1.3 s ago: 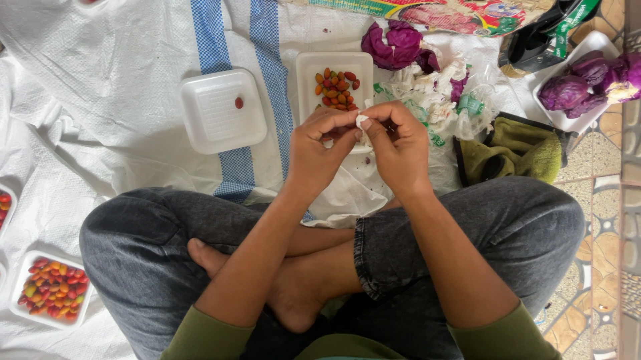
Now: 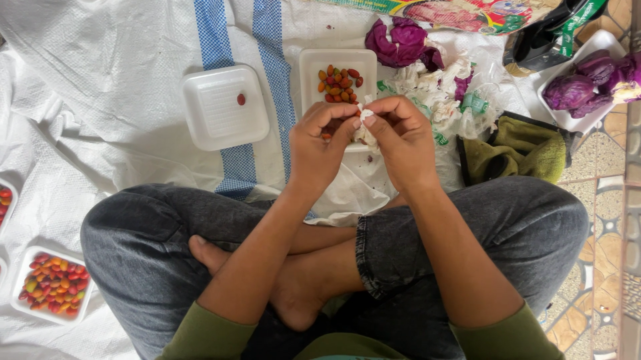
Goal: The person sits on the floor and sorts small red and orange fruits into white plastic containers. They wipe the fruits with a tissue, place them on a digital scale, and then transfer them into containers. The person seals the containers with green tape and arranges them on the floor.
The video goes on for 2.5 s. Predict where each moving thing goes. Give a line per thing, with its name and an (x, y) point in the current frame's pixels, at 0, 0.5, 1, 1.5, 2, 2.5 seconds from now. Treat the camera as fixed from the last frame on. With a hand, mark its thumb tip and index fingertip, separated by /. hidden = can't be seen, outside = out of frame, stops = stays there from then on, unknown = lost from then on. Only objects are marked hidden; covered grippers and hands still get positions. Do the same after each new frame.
small orange-red fruit: (360, 118) (374, 127) (368, 121) (359, 116) (362, 115) (368, 122)
crumpled white tissue: (367, 123) (381, 131) (376, 127) (367, 124) (373, 128) (377, 128)
left hand: (358, 118)/(357, 105) (368, 124)/(373, 117) (366, 122)/(371, 112) (363, 119)/(359, 107) (360, 115)/(361, 101) (372, 129)/(368, 112)

